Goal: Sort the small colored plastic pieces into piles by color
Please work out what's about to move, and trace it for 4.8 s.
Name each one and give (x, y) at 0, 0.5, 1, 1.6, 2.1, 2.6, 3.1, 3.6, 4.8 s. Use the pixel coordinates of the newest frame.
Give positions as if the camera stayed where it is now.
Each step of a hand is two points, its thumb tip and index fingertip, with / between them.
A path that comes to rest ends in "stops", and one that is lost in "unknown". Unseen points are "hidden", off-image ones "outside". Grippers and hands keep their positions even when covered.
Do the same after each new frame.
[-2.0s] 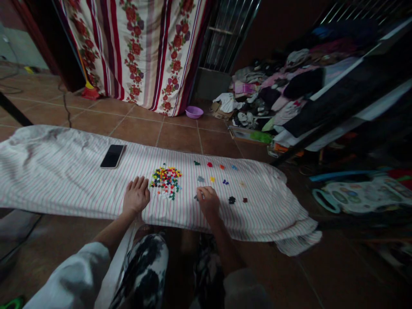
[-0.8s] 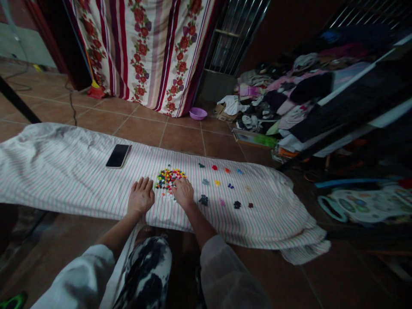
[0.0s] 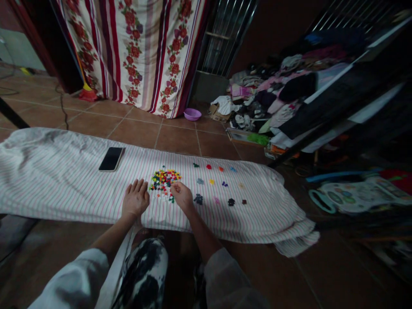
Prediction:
small black plastic piece: (171, 185) (209, 192) (230, 199) (228, 199) hidden hidden hidden hidden hidden
right hand: (172, 187)/(171, 187) (212, 195)/(210, 193) (233, 201)/(231, 201) (231, 199)/(229, 199) (231, 198)/(228, 199) (197, 191)/(193, 192) (157, 189)/(156, 189) (156, 187)/(156, 188) (184, 194)/(182, 195)

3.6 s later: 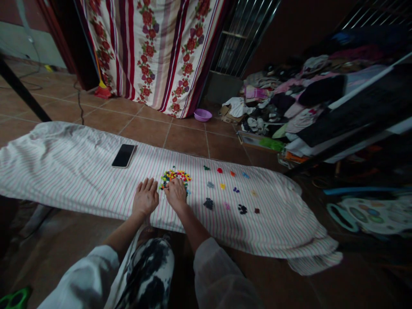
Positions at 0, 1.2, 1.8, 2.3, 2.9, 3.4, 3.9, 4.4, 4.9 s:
small black plastic piece: hidden (191, 195) (240, 208) (242, 208) hidden hidden hidden hidden hidden
right hand: (165, 188)/(165, 188) (194, 198)/(192, 198) (242, 210)/(241, 210) (245, 211)/(244, 210) (240, 210)/(242, 207) (241, 209)/(238, 206) (241, 208)/(242, 205) (229, 205)/(227, 200) (187, 197)/(184, 197)

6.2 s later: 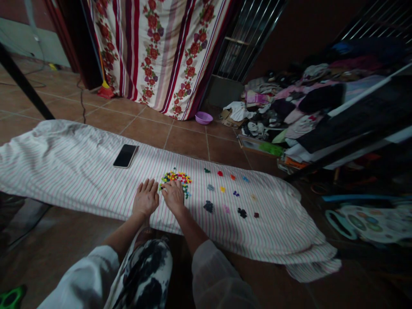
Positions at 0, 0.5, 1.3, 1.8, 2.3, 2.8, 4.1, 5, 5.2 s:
small black plastic piece: hidden hidden (217, 198) (241, 207) (240, 209) hidden hidden hidden hidden
right hand: (163, 190)/(161, 188) (164, 189)/(163, 189) (219, 200)/(216, 199) (245, 209)/(242, 209) (245, 210)/(242, 212) (244, 208)/(240, 206) (171, 191)/(168, 189) (171, 191)/(168, 191) (174, 193)/(171, 191)

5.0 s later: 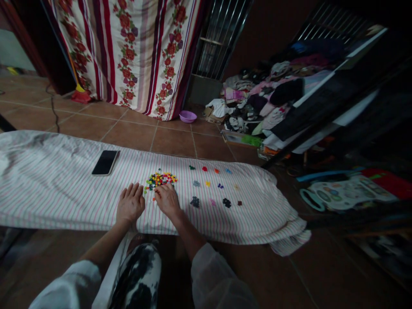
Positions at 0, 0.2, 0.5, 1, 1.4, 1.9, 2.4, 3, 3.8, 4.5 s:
small brown plastic piece: hidden hidden (174, 191) (234, 199) (238, 205) (238, 202) (240, 203) (241, 203) stops
right hand: (156, 193)/(153, 193) (160, 193)/(156, 192) (175, 193)/(172, 192) (236, 202)/(232, 200) (239, 206)/(236, 204) (240, 205)/(235, 202) (241, 206)/(237, 202) (242, 208)/(240, 201) (244, 211)/(243, 206) (243, 210)/(244, 207)

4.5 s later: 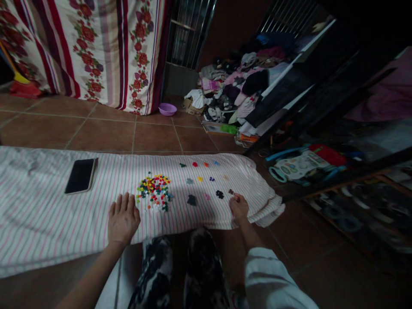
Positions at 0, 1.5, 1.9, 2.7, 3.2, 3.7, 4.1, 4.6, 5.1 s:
right hand: (234, 198)/(234, 194) (229, 193)/(229, 190) (229, 194)/(230, 189) (230, 191)/(231, 187) (233, 191)/(233, 188) (179, 187)/(176, 186) (162, 190)/(159, 190) stops

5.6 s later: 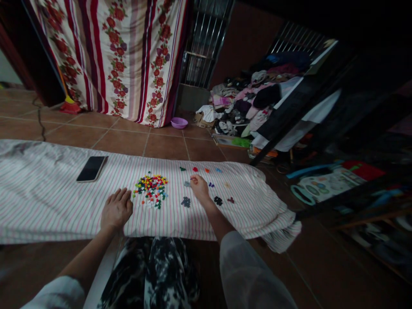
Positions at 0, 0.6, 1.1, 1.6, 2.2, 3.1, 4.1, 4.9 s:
small dark blue plastic piece: (191, 180) (213, 183) (213, 184) hidden hidden hidden hidden hidden
right hand: (192, 182)/(190, 178) (216, 184)/(211, 183) (216, 185)/(211, 184) (210, 180)/(206, 178) (161, 183)/(157, 184) (152, 188)/(151, 189) (156, 184)/(153, 183) (213, 197)/(210, 195)

